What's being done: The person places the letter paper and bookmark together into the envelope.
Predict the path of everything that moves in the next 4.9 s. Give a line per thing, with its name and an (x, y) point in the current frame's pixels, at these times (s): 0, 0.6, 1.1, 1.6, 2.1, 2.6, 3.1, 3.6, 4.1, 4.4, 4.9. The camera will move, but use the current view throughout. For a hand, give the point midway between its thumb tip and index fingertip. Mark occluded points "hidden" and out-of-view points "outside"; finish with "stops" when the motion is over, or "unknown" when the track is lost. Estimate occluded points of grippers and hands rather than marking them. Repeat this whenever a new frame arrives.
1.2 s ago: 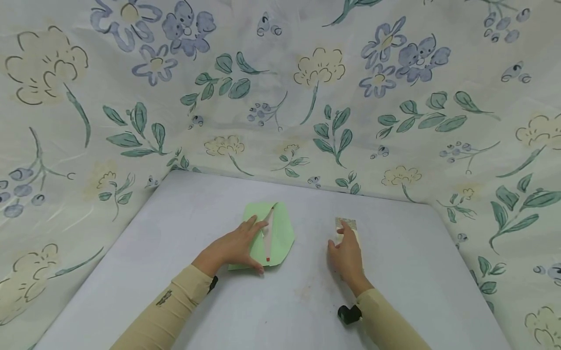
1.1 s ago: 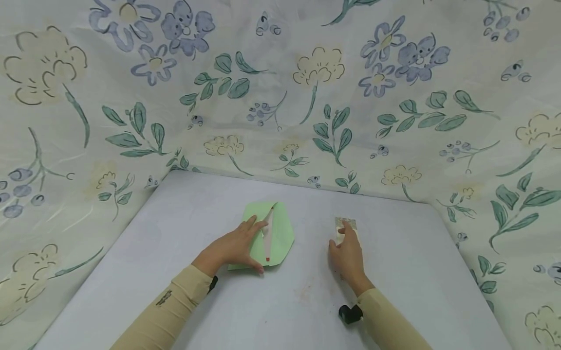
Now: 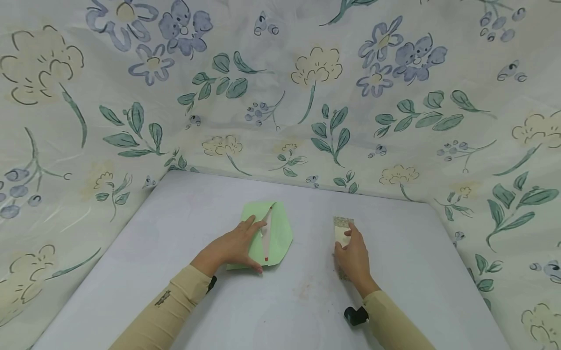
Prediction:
right hand: (328, 232) (333, 235) (337, 238) (339, 239) (340, 240) (339, 239) (337, 238) (337, 237) (335, 235) stops

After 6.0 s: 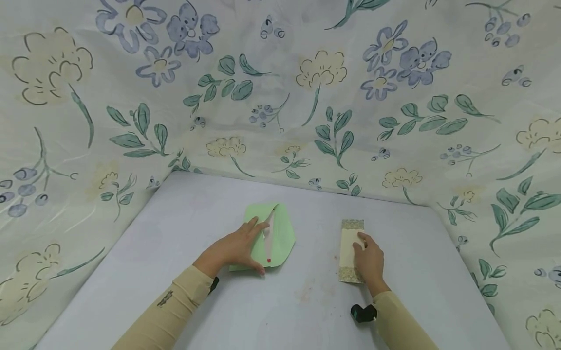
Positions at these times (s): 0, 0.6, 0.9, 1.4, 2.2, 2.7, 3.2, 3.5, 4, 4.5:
folded cream letter paper with patterned ends: (352, 250) (350, 248) (347, 247) (346, 247) (341, 244) (339, 243) (334, 242) (332, 241) (330, 239) (326, 240)
right hand: (342, 237) (341, 235) (339, 233) (338, 233) (331, 229) (329, 229) (325, 228) (323, 227) (320, 225) (317, 226)

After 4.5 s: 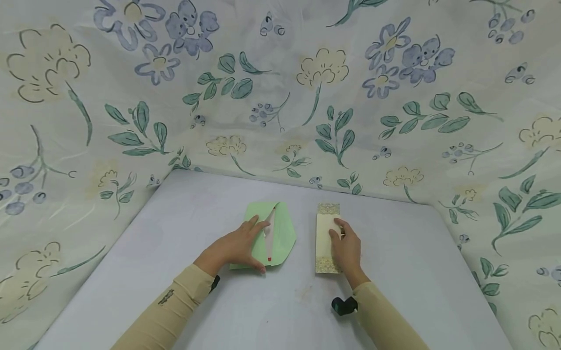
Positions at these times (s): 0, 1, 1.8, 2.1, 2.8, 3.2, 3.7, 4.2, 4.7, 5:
folded cream letter paper with patterned ends: (328, 238) (323, 237) (316, 237) (313, 238) (305, 238) (301, 238) (298, 237) (295, 237) (292, 236) (291, 235)
right hand: (319, 224) (314, 222) (307, 221) (303, 222) (294, 223) (290, 222) (287, 222) (283, 221) stops

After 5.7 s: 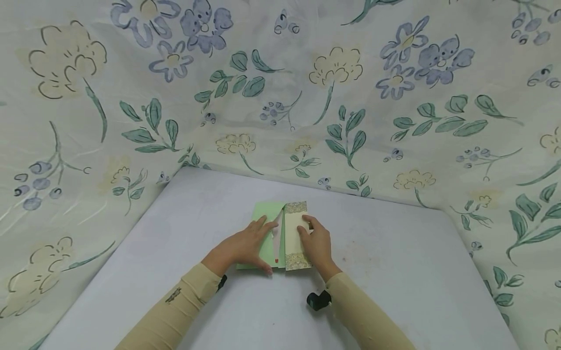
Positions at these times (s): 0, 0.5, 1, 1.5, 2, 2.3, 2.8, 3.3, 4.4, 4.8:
folded cream letter paper with patterned ends: (297, 235) (296, 235) (294, 235) (293, 234) (293, 233) (292, 234) (291, 234) (290, 234) (288, 234) (285, 234)

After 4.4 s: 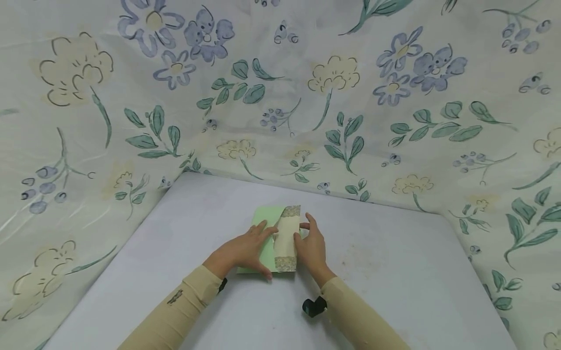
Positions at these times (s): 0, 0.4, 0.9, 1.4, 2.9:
right hand: (286, 222) (283, 223) (275, 225) (275, 228) (283, 229)

